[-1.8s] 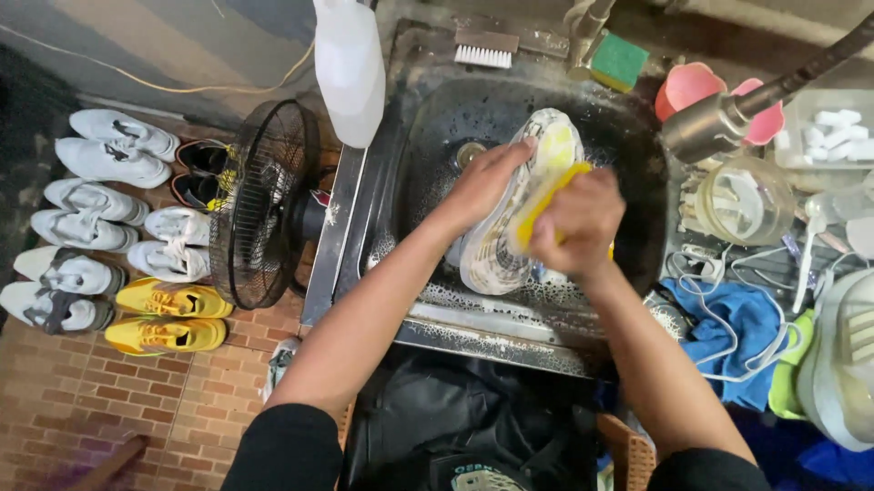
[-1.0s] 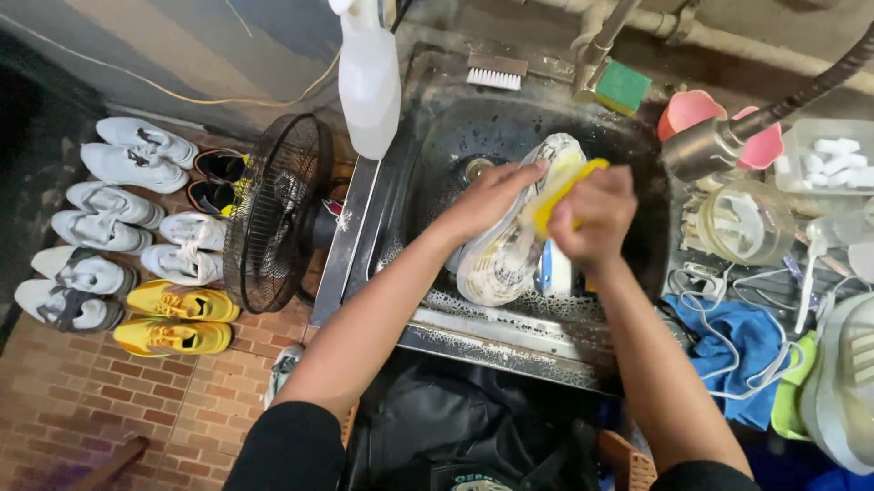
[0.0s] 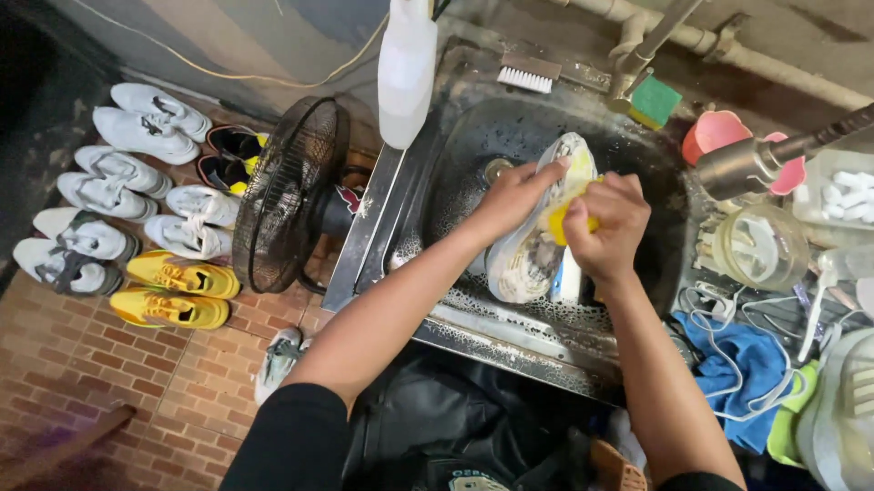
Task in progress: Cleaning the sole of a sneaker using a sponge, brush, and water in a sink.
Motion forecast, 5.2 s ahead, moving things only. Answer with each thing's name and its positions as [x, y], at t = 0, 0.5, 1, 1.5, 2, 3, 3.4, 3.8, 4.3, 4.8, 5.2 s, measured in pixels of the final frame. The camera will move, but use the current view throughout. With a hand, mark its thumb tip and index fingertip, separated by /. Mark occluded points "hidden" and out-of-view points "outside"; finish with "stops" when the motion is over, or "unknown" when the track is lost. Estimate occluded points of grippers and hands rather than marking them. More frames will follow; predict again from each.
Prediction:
sneaker with neon yellow sole patch: [541, 221] [539, 207] [541, 200] [532, 212] [540, 224] [556, 213] [562, 224] [577, 213] [535, 232] [532, 197] [534, 178]
yellow scrub brush: [571, 213] [544, 246] [508, 272] [553, 199] [624, 181] [606, 208] [665, 180] [668, 182] [604, 206] [546, 223] [537, 226]
left hand: [566, 165]/[557, 174] [564, 160]/[554, 166] [560, 164]/[548, 171] [559, 151]/[556, 162] [588, 192]/[586, 190] [565, 198]/[575, 187] [569, 221]/[579, 197] [578, 242]/[581, 200] [561, 194]/[566, 175] [538, 167]/[536, 153] [525, 152]/[527, 147]
right hand: [558, 214]/[573, 242] [494, 272]/[528, 281] [471, 288]/[492, 284] [531, 206]/[544, 225] [617, 196]/[617, 208] [613, 199]/[604, 223] [673, 175]/[657, 183] [665, 167]/[658, 181] [563, 208]/[573, 228] [499, 258]/[510, 254] [475, 244]/[501, 250]

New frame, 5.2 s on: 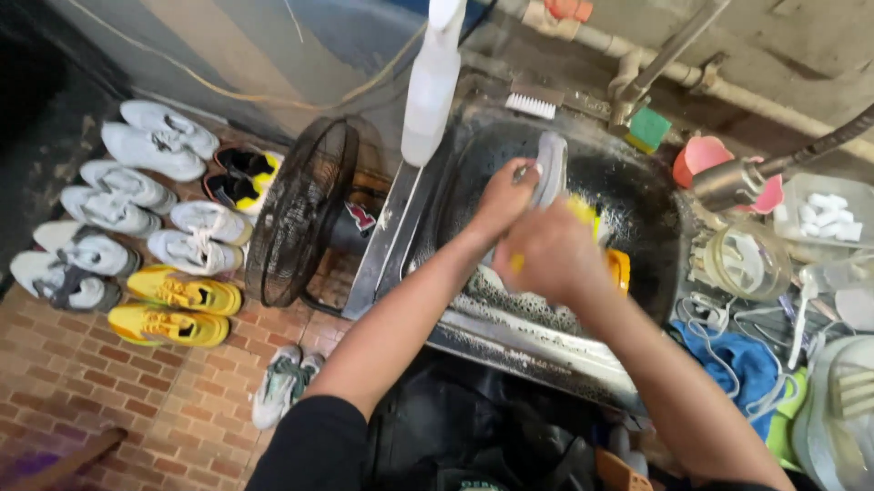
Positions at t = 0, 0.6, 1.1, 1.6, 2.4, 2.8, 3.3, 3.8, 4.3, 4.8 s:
sneaker with neon yellow sole patch: [544, 191] [537, 211] [550, 211] [555, 234] [578, 227] [573, 230] [572, 225] [553, 184] [560, 139] [610, 181]
yellow scrub brush: [553, 232] [624, 237] [592, 256] [613, 203] [626, 207] [659, 190] [655, 191] [625, 199] [612, 201] [649, 220]
left hand: [536, 167]/[537, 163] [537, 157]/[554, 177] [552, 161]/[561, 184] [585, 192]/[582, 192] [606, 207]/[607, 198] [585, 215]/[591, 196] [582, 227]/[587, 199] [553, 202]/[561, 157] [553, 188]/[552, 131] [584, 235]/[579, 181]
right hand: [495, 248]/[519, 254] [580, 275]/[598, 285] [594, 270]/[601, 292] [595, 209]/[598, 225] [614, 214]/[620, 233] [654, 184]/[669, 181] [661, 187]/[673, 183] [643, 169]/[642, 164] [636, 167]/[629, 144] [712, 191]/[673, 188]

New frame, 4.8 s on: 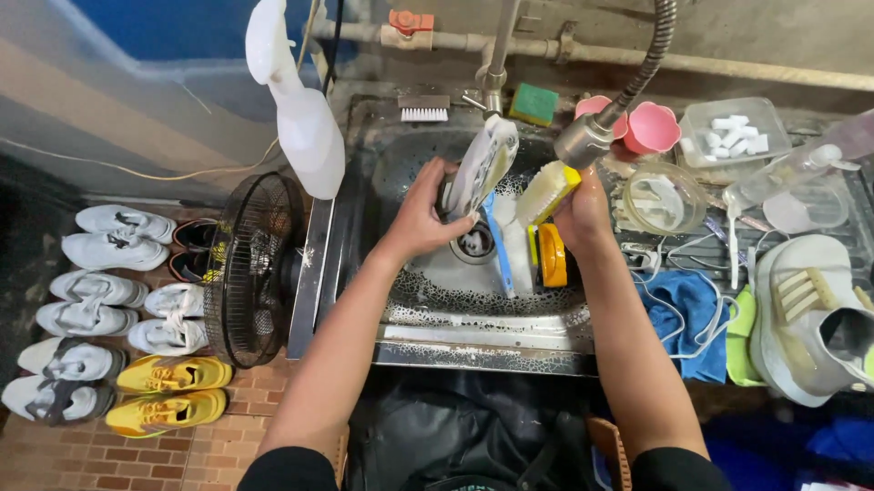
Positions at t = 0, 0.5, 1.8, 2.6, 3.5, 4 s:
sneaker with neon yellow sole patch: [481, 170] [498, 185] [545, 160] [524, 174] [426, 155] [411, 162]
yellow scrub brush: [549, 192] [559, 185] [601, 185] [590, 182] [535, 198] [466, 173]
left hand: [474, 226]/[455, 178] [492, 239]/[478, 196] [561, 205]/[527, 170] [527, 227]/[503, 184] [409, 168]/[413, 134] [390, 155]/[401, 138]
right hand: [594, 151]/[560, 158] [614, 148]/[580, 167] [668, 141]/[614, 166] [650, 144]/[604, 167] [565, 156]/[548, 177] [463, 138]/[459, 113]

